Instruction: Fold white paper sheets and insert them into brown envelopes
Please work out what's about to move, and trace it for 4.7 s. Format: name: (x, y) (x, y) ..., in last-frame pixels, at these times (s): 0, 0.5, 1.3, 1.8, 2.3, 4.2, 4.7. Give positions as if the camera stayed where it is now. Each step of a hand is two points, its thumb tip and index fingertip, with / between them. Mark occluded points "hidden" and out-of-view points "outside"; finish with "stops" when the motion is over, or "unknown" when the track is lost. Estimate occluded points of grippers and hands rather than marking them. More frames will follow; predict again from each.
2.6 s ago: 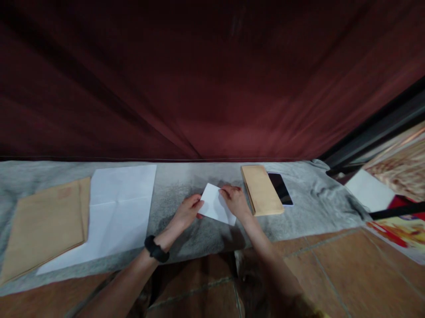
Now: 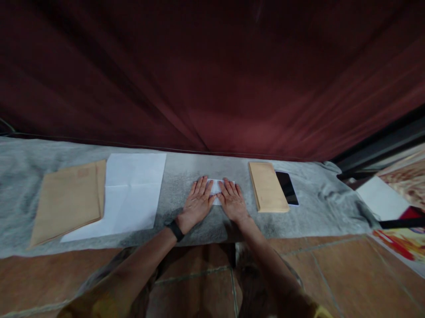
brown envelope: (68, 201) (68, 201) (68, 201) (68, 201) (68, 201) (71, 198) (125, 192)
left hand: (214, 197)/(211, 183) (213, 197)/(211, 182) (216, 199)/(210, 182) (215, 199)/(212, 184) (215, 200)/(214, 185) (73, 209)/(33, 218) unknown
right hand: (220, 195)/(220, 183) (221, 194)/(222, 183) (221, 194)/(223, 183) (218, 194)/(218, 183) (217, 196)/(218, 185) (232, 192)/(231, 194) (232, 191)/(231, 193)

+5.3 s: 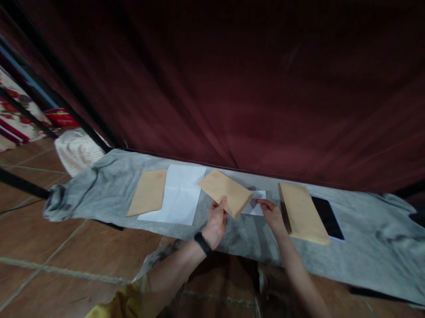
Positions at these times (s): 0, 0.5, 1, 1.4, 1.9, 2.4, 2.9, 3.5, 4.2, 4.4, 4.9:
folded white paper: (253, 203) (253, 203) (253, 203) (253, 203) (253, 203) (260, 196) (268, 192) (275, 191) (265, 203) stops
brown envelope: (226, 192) (236, 193) (232, 195) (234, 197) (234, 207) (229, 207) (224, 205) (224, 203) stops
left hand: (229, 197)/(225, 199) (242, 202)/(238, 202) (240, 207)/(233, 210) (250, 229)/(255, 211) (239, 233)/(251, 198) (238, 230)/(248, 197) (238, 223)/(240, 190) (237, 219)/(237, 187) (235, 217)/(237, 187) (236, 217)/(236, 187) (236, 218)/(240, 189)
right hand: (261, 204)/(256, 202) (256, 202)/(255, 206) (257, 205)/(254, 204) (259, 206)/(254, 204) (261, 209)/(258, 209) (259, 209)/(255, 207) (278, 200)/(275, 194) (289, 200)/(303, 188) (282, 207)/(279, 203) (282, 208)/(279, 205) (284, 208)/(281, 208)

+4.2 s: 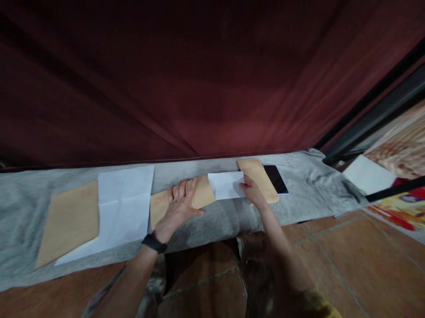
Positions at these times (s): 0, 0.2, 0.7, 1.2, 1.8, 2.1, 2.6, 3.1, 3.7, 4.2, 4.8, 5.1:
folded white paper: (226, 185) (226, 186) (227, 188) (223, 190) (222, 193) (224, 194) (223, 198) (224, 200) hidden hidden hidden hidden
brown envelope: (182, 200) (181, 200) (184, 198) (185, 199) (186, 200) (188, 200) (190, 201) (192, 201) (196, 197) (207, 174) (203, 179) (204, 179)
left hand: (200, 210)/(194, 179) (200, 209)/(193, 180) (200, 210)/(197, 181) (202, 213)/(200, 182) (202, 216)/(202, 183) (202, 219)/(203, 184) (205, 219)/(206, 184) (206, 220)/(208, 184) (207, 216)/(210, 185) (208, 198)/(197, 187) (206, 202)/(194, 188) (204, 202)/(198, 189)
right hand: (240, 185)/(237, 182) (240, 185)/(238, 184) (241, 186)/(239, 186) (231, 188)/(230, 189) (230, 187)/(228, 190) (231, 187)/(228, 191) (224, 191)/(222, 196) (221, 193)/(220, 197) (222, 192)/(223, 192) (225, 186)/(226, 184) (218, 192)/(220, 192) (216, 194)/(219, 194)

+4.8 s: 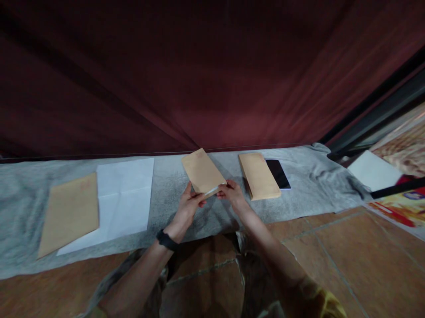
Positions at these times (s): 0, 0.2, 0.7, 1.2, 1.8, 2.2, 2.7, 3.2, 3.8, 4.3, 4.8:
left hand: (206, 196)/(195, 181) (204, 196)/(198, 183) (203, 199)/(196, 184) (206, 207)/(210, 197) (204, 201)/(208, 200) (202, 202)/(208, 198) (215, 216)/(216, 202) (207, 217)/(201, 200) (209, 215)/(198, 200) (201, 213)/(200, 201) (204, 196)/(203, 191)

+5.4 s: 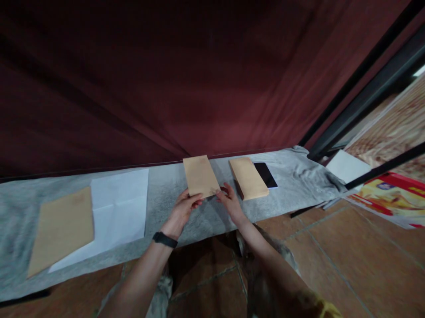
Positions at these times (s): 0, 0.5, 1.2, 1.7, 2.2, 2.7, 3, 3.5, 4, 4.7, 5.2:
left hand: (203, 195)/(200, 193) (209, 195)/(207, 195) (207, 197)/(206, 194) (205, 195)/(205, 190) (202, 201)/(197, 198) (200, 203)/(197, 198) (200, 202)/(197, 198) (200, 202)/(196, 198) (203, 201)/(198, 196) (198, 202)/(194, 201) (203, 200)/(201, 199)
right hand: (217, 192)/(218, 185) (209, 192)/(207, 196) (220, 187)/(220, 192) (220, 186)/(221, 192) (215, 196)/(215, 199) (199, 217)/(198, 202) (208, 215)/(208, 199) (211, 213)/(213, 197) (204, 217)/(204, 201) (211, 211)/(210, 197) (210, 206)/(204, 199)

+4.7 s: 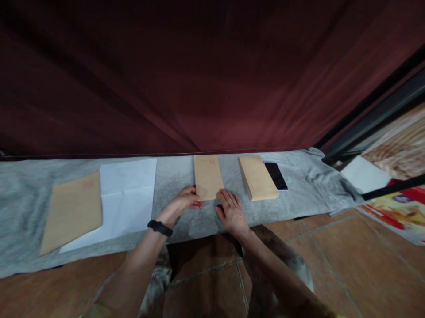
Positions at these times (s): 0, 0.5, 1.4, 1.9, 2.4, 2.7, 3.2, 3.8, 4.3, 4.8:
left hand: (206, 198)/(201, 196) (212, 197)/(209, 195) (212, 197)/(208, 189) (204, 195)/(203, 182) (224, 218)/(217, 197) (220, 217)/(216, 199) (219, 219)/(211, 199) (218, 222)/(209, 201) (216, 222)/(205, 202) (203, 199)/(200, 189)
right hand: (218, 208)/(218, 193) (217, 203)/(211, 195) (223, 197)/(226, 198) (222, 196)/(224, 197) unknown

